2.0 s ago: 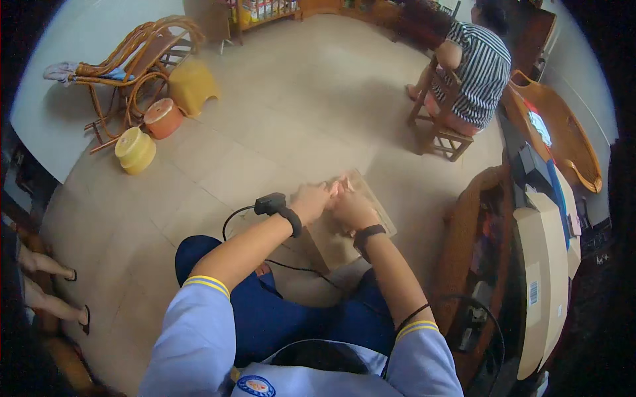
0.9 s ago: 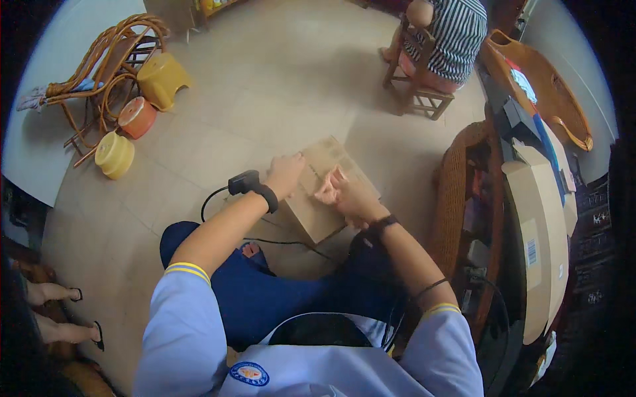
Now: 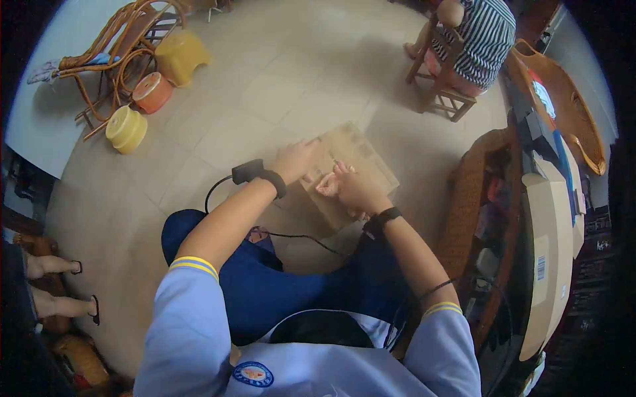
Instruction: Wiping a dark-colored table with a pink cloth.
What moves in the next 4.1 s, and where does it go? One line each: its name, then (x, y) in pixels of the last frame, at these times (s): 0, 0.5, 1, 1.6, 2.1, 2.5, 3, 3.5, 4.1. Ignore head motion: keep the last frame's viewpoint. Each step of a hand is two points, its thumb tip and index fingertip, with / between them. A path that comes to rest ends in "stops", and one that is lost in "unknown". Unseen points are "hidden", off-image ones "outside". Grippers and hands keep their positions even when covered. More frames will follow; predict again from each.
pink cloth: (333, 181) (349, 214) (384, 219) (352, 166) (337, 175) (367, 195) outside outside outside
left hand: (308, 176)/(314, 142) (308, 186)/(309, 145) (307, 185)/(311, 142) (296, 167)/(308, 141) (298, 189)/(318, 163) (373, 175)/(395, 151) (457, 341)/(518, 331) (469, 337)/(495, 334) outside
right hand: (342, 190)/(333, 169) (361, 224)/(352, 197) (346, 215)/(353, 186) (312, 157)/(317, 142) (310, 155)/(317, 142) (378, 170)/(378, 165) outside outside outside

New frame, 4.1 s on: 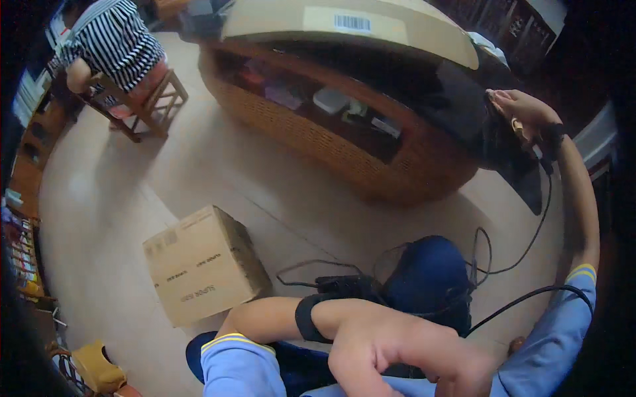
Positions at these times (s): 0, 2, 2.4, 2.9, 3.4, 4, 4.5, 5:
pink cloth: (512, 117) (471, 81) (475, 83) (475, 79) (477, 80) (476, 81) (524, 189) (515, 124)
right hand: (491, 96)/(488, 103) (467, 65)/(466, 71) (468, 60)/(469, 71) (466, 58)/(468, 63) (466, 59)/(467, 63) (472, 69)/(467, 65) (518, 177)/(515, 170) (512, 111)/(519, 121)

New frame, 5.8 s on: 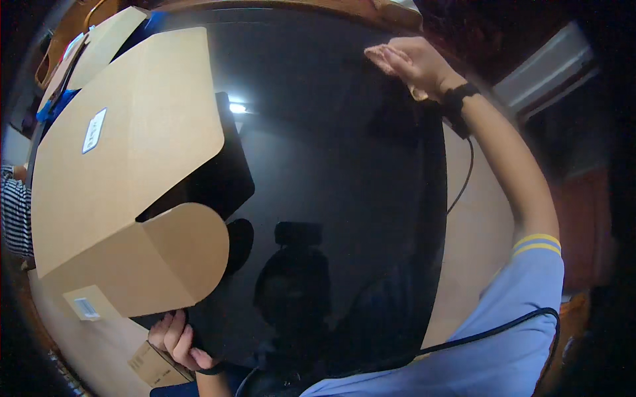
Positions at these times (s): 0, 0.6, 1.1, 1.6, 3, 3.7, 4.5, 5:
pink cloth: (395, 67) (386, 58) (384, 59) (382, 186) (305, 32) (331, 280) (422, 200) (419, 88)
left hand: (196, 352)/(183, 329) (205, 370)/(187, 340) (202, 328)/(197, 311) (197, 302)/(192, 293) (204, 337)/(201, 319) (194, 313)/(188, 297) (180, 315)/(177, 301) (183, 329)/(179, 311)
right hand: (384, 56)/(394, 62) (380, 36)/(381, 50) (380, 42)/(386, 49) (369, 168)/(379, 170) (296, 22)/(310, 28) (345, 289)/(345, 276) (433, 207)/(417, 187) (424, 98)/(417, 70)

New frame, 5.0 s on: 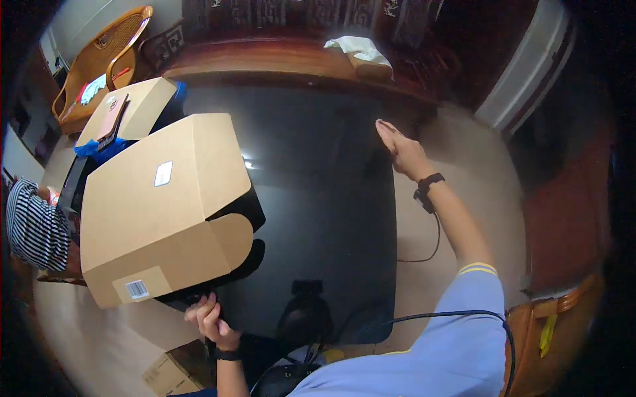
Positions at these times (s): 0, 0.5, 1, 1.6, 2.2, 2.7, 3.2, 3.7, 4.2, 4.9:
pink cloth: (388, 138) (386, 114) (397, 170) (391, 292) (357, 302) (262, 288) (381, 296) (379, 271) (363, 251) (358, 212)
left hand: (221, 320)/(218, 309) (226, 320)/(222, 306) (233, 292)/(229, 281) (236, 268)/(235, 259) (240, 280)/(238, 267) (239, 278)/(240, 266) (233, 281)/(236, 266) (238, 281)/(240, 268) (237, 287)/(239, 275) (231, 287)/(237, 275)
right hand: (392, 145)/(384, 124) (390, 110)/(385, 101) (402, 171)/(382, 154) (401, 287)/(384, 266) (356, 283)/(363, 258) (256, 281)/(261, 252) (381, 297)/(378, 276) (375, 273)/(374, 263) (367, 245)/(347, 214) (351, 213)/(342, 187)

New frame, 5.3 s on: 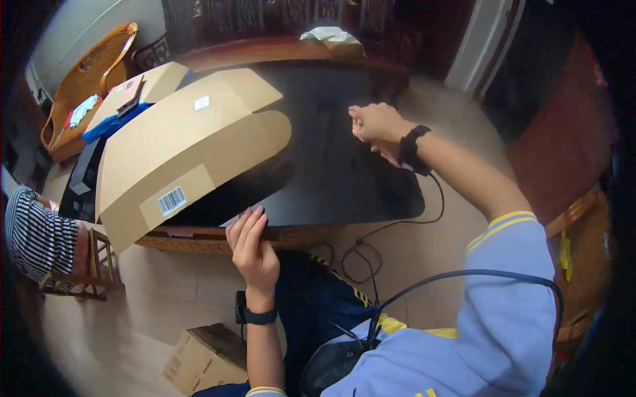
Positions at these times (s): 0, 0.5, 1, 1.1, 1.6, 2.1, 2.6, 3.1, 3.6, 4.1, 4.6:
pink cloth: (362, 131) (358, 115) (348, 97) (344, 95) (339, 79) (342, 77) (360, 148) (355, 158) (359, 163) (358, 160) (361, 165)
left hand: (258, 238)/(265, 216) (259, 241)/(266, 219) (261, 258)/(267, 247) (268, 255)/(268, 249) (290, 252)/(286, 251) (297, 244)/(290, 232) (292, 233)/(291, 220) (298, 258)/(294, 248) (335, 212)/(328, 202) (339, 218)/(333, 209) (342, 225)/(335, 213)
right hand: (361, 125)/(354, 116) (354, 109)/(343, 95) (347, 93)/(334, 72) (341, 91)/(329, 68) (328, 79)/(315, 64) (331, 75)/(333, 74) (361, 153)/(340, 154) (364, 176)/(334, 170) (362, 181)/(336, 177) (360, 179)/(334, 174) (361, 185)/(337, 183)

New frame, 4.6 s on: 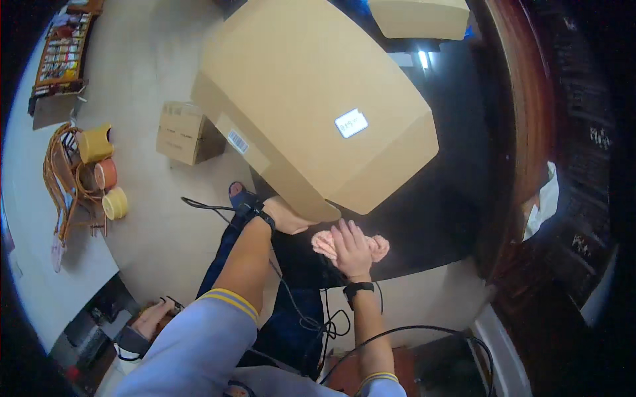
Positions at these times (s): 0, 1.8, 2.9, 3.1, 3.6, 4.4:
pink cloth: (349, 246) (374, 256) (472, 160) (494, 140) (499, 140) (499, 156)
left hand: (305, 227)/(318, 219) (315, 225)/(327, 217) (311, 230)/(316, 224) (310, 232)/(315, 222) (307, 229)/(306, 222) (302, 223)/(305, 213)
right hand: (332, 244)/(334, 227) (360, 255)/(382, 243) (469, 162)/(481, 154) (490, 149)/(495, 150) (488, 145)/(488, 149) (487, 164)/(487, 165)

